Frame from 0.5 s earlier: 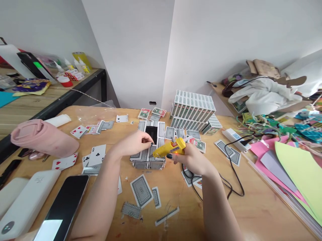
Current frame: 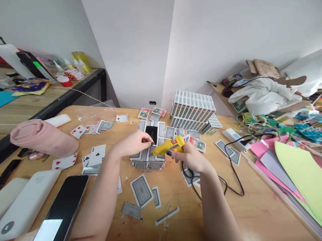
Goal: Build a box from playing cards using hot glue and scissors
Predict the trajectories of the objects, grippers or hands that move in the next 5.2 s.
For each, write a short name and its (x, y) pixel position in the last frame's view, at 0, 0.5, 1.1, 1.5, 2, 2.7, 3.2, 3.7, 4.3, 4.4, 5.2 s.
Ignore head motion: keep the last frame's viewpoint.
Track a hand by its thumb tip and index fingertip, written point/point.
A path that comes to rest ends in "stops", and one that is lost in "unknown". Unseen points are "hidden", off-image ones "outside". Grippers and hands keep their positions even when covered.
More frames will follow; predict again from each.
yellow hot glue gun: (170, 146) (171, 142) (181, 138) (193, 165) (217, 172) (214, 173) (214, 170) stops
small cut strip of playing card: (150, 143) (147, 136) (142, 136) (142, 137) (142, 136) (140, 136) (147, 144) (151, 145) (153, 147) (153, 147) (161, 144)
left hand: (151, 144)/(153, 147) (149, 136)/(154, 138) (143, 136)/(149, 136) (143, 138)/(149, 138) (145, 138)/(149, 136) (142, 137)/(146, 136) (142, 161)/(145, 147) (153, 151)/(151, 146) (153, 141)/(152, 146) (153, 140)/(153, 146) (158, 144)/(148, 154)
right hand: (169, 154)/(172, 157) (169, 149)/(173, 155) (177, 144)/(175, 142) (191, 172)/(193, 174) (223, 185)/(219, 173) (220, 173)/(217, 164) (153, 168)/(150, 145) (157, 158)/(155, 143) (157, 157)/(155, 143) (157, 157)/(155, 142) (177, 146)/(177, 137)

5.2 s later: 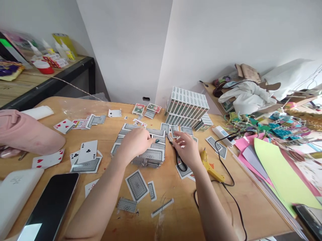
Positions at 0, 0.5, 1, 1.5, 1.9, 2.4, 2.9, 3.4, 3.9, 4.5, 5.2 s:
left hand: (155, 139)/(146, 149) (158, 139)/(151, 133) (158, 139)/(153, 129) (162, 140)/(154, 129) (163, 141)/(156, 129) (161, 143)/(159, 127) (162, 144)/(158, 129) (161, 143)/(159, 129) (140, 128)/(144, 124) (138, 126)/(139, 124) (155, 139)/(151, 132)
right hand: (174, 142)/(173, 133) (170, 136)/(163, 141) (168, 138)/(166, 147) (168, 142)/(170, 150) (168, 143)/(170, 151) (168, 144)/(168, 151) (169, 144)/(167, 150) (168, 143)/(165, 148) (179, 137)/(173, 134) (175, 141)/(165, 130) (174, 141)/(165, 130)

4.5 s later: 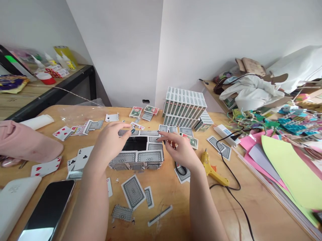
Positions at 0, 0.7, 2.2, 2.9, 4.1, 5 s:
left hand: (130, 130)/(132, 128) (149, 143)/(145, 135) (151, 143)/(146, 136) (150, 143)/(147, 136) (156, 145)/(154, 136) (158, 144)/(156, 136)
right hand: (169, 144)/(158, 133) (168, 144)/(158, 133) (174, 146)/(160, 142) (172, 172)/(159, 149) (164, 155)/(160, 147) (169, 155)/(165, 148)

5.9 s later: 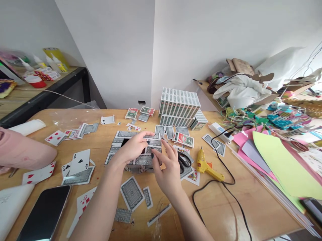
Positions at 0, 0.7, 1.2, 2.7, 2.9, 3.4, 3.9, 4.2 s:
yellow hot glue gun: (204, 165) (204, 165) (204, 165) (204, 165) (204, 165) (204, 165) (213, 160) (202, 147)
left hand: (148, 144)/(154, 135) (153, 143)/(154, 136) (155, 147)/(156, 136) (156, 147)/(158, 135) stops
right hand: (157, 156)/(151, 149) (175, 141)/(170, 142) (167, 153)/(162, 140) (175, 132)/(172, 131) (173, 138)/(168, 129) (210, 168)/(206, 155) (211, 165)/(211, 161) (198, 151)/(196, 149)

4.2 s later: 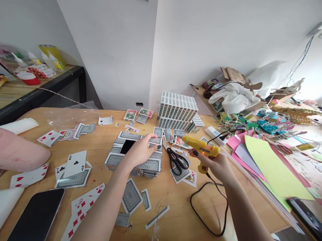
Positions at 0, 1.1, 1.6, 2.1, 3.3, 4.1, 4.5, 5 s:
yellow hot glue gun: (202, 148) (175, 131) (176, 138) (201, 151) (207, 172) stops
right hand: (196, 153)/(194, 151) (176, 138)/(185, 145) (175, 145)/(184, 152) (198, 157)/(198, 159) (167, 153)/(158, 141) (172, 150)/(161, 141) (169, 153)/(158, 146) (168, 152)/(158, 145)

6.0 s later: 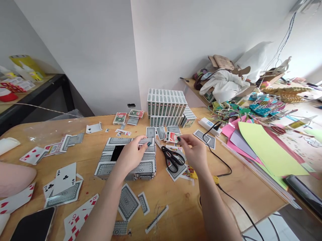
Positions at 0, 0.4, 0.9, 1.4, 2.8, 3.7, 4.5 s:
left hand: (147, 144)/(147, 139) (147, 145)/(147, 139) (147, 145)/(147, 139) (147, 144)/(148, 139) (145, 143)/(142, 136) (117, 149)/(108, 154) (122, 149)/(124, 141)
right hand: (181, 139)/(178, 140) (160, 153)/(155, 142) (192, 132)/(187, 134) (160, 156)/(159, 137) (165, 161)/(162, 160) (142, 146)/(152, 133) (145, 129)/(142, 126)

